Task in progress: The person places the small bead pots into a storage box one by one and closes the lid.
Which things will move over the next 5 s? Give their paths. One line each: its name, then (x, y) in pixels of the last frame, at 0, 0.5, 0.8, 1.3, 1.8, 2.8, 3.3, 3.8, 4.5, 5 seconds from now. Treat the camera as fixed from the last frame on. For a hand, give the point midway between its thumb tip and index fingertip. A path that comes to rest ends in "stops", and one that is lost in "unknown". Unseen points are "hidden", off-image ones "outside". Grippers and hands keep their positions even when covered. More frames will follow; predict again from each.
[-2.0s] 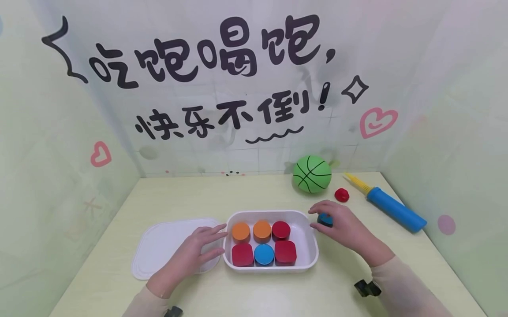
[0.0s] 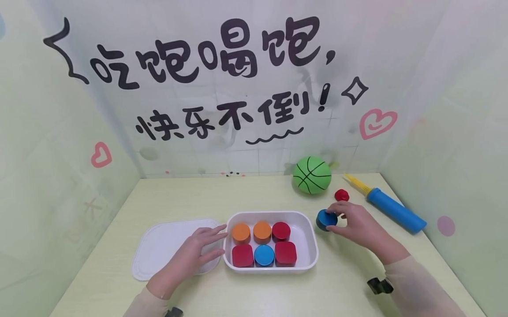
round blue bead pot: (326, 220) (316, 221) (306, 225) (301, 232) (300, 235) (299, 240) stops
right hand: (329, 221) (318, 224) (308, 229) (303, 237) (301, 241) (305, 230) (315, 239) (314, 243) stops

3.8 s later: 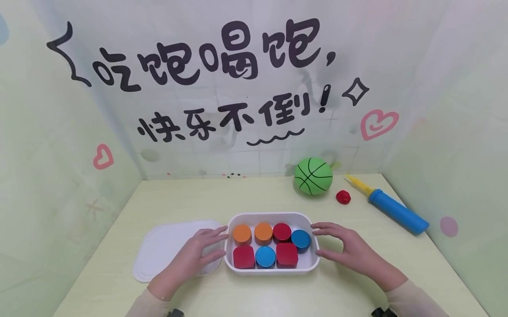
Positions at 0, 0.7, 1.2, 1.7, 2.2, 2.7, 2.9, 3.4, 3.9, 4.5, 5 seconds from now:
white plastic box lid: (175, 250) (175, 250) (175, 250) (175, 250) (180, 251) (179, 249) (179, 248) (173, 241) (182, 226) (230, 223) (258, 231)
left hand: (228, 246) (182, 231) (141, 239) (139, 250) (142, 249) (140, 239) (139, 239) (134, 234) (140, 222) (184, 222) (208, 226)

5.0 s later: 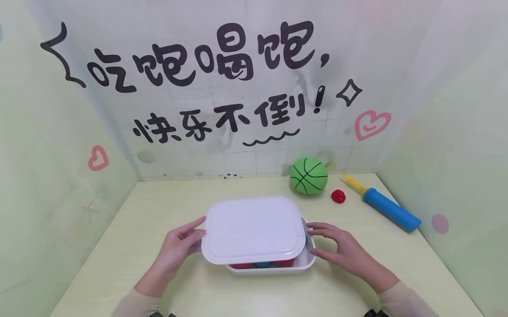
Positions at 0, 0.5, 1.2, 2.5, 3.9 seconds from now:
white plastic box lid: (254, 230) (260, 236) (259, 236) (264, 231) (269, 241)
left hand: (204, 227) (211, 231) (208, 230) (215, 227) (226, 242)
right hand: (311, 244) (313, 237) (312, 240) (312, 222) (311, 234)

